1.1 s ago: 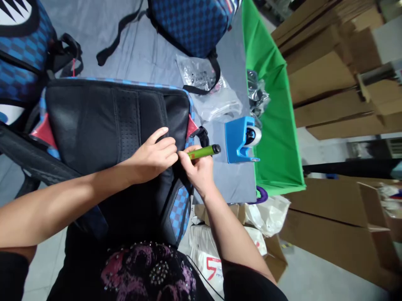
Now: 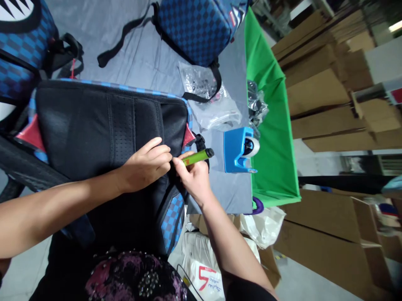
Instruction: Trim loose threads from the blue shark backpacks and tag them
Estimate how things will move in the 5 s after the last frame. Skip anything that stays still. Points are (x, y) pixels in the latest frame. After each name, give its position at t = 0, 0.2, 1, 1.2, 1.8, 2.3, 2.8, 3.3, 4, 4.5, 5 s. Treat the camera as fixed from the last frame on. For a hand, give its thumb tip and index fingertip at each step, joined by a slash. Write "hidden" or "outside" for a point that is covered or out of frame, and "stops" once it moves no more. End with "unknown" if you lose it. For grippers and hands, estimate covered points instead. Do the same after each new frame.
green pen-shaped thread trimmer: (197, 157) (198, 158) (201, 157) (202, 157) (205, 161) (194, 174) (192, 217) (191, 226) (183, 219) (174, 198) (170, 199)
blue checkered shark backpack: (110, 163) (110, 161) (114, 160) (115, 161) (113, 158) (118, 165) (125, 191) (140, 250) (132, 224) stops
left hand: (168, 166)/(166, 167) (169, 165)/(167, 165) (167, 165)/(169, 167) (167, 165)/(169, 167) (167, 166)/(167, 166) (167, 168)/(166, 166) (168, 162)/(167, 146) (149, 205)/(149, 203) (148, 177)/(186, 147) (153, 165)/(180, 141) (153, 165)/(178, 134)
right hand: (176, 157)/(178, 167) (176, 157)/(178, 167) (176, 156)/(177, 165) (177, 156)/(179, 167) (181, 159)/(182, 167) (177, 166)/(179, 167) (176, 203)/(173, 189) (165, 212)/(159, 200) (165, 209)/(168, 186) (159, 199)/(152, 190) (158, 198)/(149, 188)

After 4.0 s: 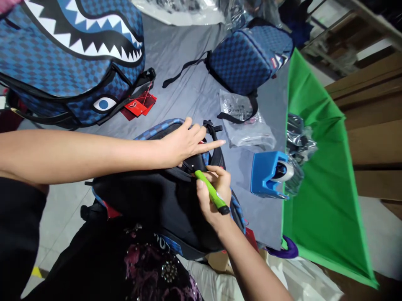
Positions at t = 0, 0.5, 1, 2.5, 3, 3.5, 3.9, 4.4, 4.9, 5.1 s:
green pen-shaped thread trimmer: (211, 191) (205, 177) (202, 176) (202, 174) (198, 172) (200, 174) (182, 180) (184, 178) (173, 165) (173, 164)
blue checkered shark backpack: (166, 191) (168, 188) (168, 187) (165, 184) (164, 183) (165, 186) (168, 197) (175, 200) (170, 193) (168, 194)
left hand: (185, 161)/(222, 142) (191, 153)/(217, 139) (191, 153)/(217, 134) (189, 150)/(212, 131) (189, 146)/(210, 131) (185, 151)/(212, 130) (154, 159)/(192, 122) (152, 145)/(171, 104) (151, 142)/(170, 109) (151, 140)/(171, 110)
right hand: (198, 181)/(203, 166) (194, 175)/(188, 168) (193, 174)/(187, 165) (193, 172)/(183, 165) (192, 171)/(182, 163) (192, 172)/(184, 165) (176, 178)/(170, 169) (178, 173)/(173, 165) (163, 162)/(158, 153) (163, 162)/(159, 154)

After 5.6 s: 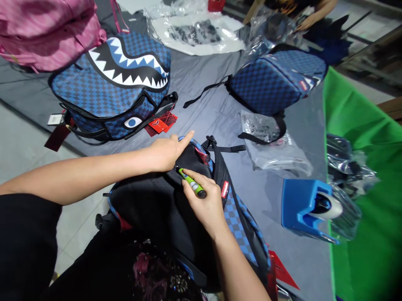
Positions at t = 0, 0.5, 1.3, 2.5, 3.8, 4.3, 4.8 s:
green pen-shaped thread trimmer: (193, 184) (190, 181) (189, 181) (339, 201) hidden hidden (254, 194)
blue checkered shark backpack: (185, 213) (180, 212) (180, 208) (180, 204) (183, 200) (180, 199) (176, 200)
clear plastic bag of small parts: (272, 144) (272, 144) (272, 144) (272, 144) (263, 163) (266, 162) (264, 157)
right hand: (185, 180)/(180, 170) (182, 179)/(178, 170) (182, 177)/(179, 170) (309, 183)/(294, 168) (252, 167)/(254, 161) (255, 181)/(251, 171) (260, 195)/(257, 191)

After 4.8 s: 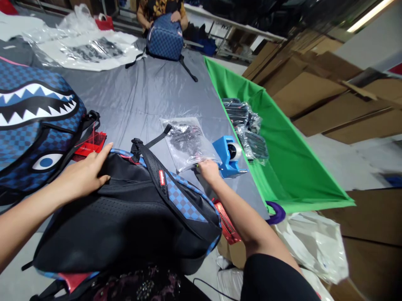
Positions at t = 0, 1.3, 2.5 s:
green pen-shaped thread trimmer: (197, 169) (169, 167) (108, 180)
blue checkered shark backpack: (129, 217) (132, 223) (119, 221)
left hand: (108, 174)/(109, 144) (121, 191)/(121, 171) (98, 198)/(90, 173)
right hand: (200, 168)/(198, 165) (155, 168)/(150, 169) (112, 182)/(105, 187)

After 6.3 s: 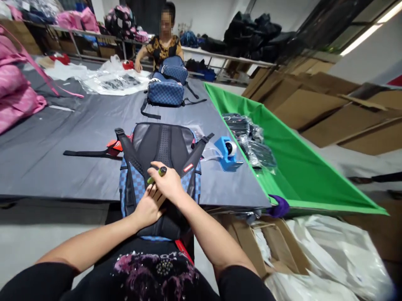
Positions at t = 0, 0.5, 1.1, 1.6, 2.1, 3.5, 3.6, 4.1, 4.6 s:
green pen-shaped thread trimmer: (157, 175) (187, 194) (198, 182) (208, 163) (196, 161) (196, 173) (200, 166) (177, 171) (177, 179)
blue checkered shark backpack: (160, 177) (160, 176) (158, 168) (154, 164) (154, 165) (157, 170) (160, 160) (161, 193) (157, 192)
left hand: (163, 210)/(167, 194) (185, 169)/(185, 162) (178, 163)/(175, 155) (176, 163)/(174, 166) (174, 162)/(173, 167) (175, 162)/(173, 157) (178, 157)/(174, 149) (156, 161)/(156, 156) (157, 165)/(169, 136)
right hand: (153, 172)/(154, 162) (187, 193)/(183, 183) (192, 177)/(192, 170) (194, 159)/(194, 163) (183, 163)/(184, 167) (186, 166)/(185, 159) (190, 160)/(188, 148) (163, 170)/(158, 163) (165, 179)/(163, 167)

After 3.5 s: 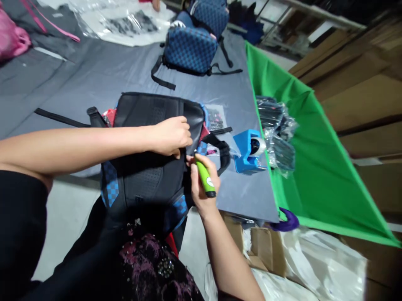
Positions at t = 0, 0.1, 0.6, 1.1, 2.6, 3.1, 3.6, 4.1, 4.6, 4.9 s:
green pen-shaped thread trimmer: (205, 177) (215, 178) (179, 174) (177, 185) (174, 161) (172, 160) (171, 162) (172, 162) (168, 163) (156, 163)
blue checkered shark backpack: (154, 161) (157, 153) (151, 197) (149, 189) (145, 176) (144, 176) (143, 178) (144, 178) (147, 184) (153, 186)
left hand: (180, 153)/(179, 145) (186, 151)/(182, 139) (152, 153)/(155, 145) (156, 153)/(179, 116) (162, 142)/(176, 125) (162, 141)/(174, 125) (164, 144)/(176, 125) (163, 142)/(175, 125) (139, 154)/(159, 115) (134, 151)/(153, 111)
right hand: (194, 164)/(195, 154) (201, 164)/(204, 147) (159, 167)/(154, 158) (161, 178)/(160, 163) (167, 162)/(157, 160) (167, 161)/(156, 159) (165, 162)/(158, 158) (163, 161)/(156, 157) (159, 163)/(152, 156) (149, 163)/(143, 157)

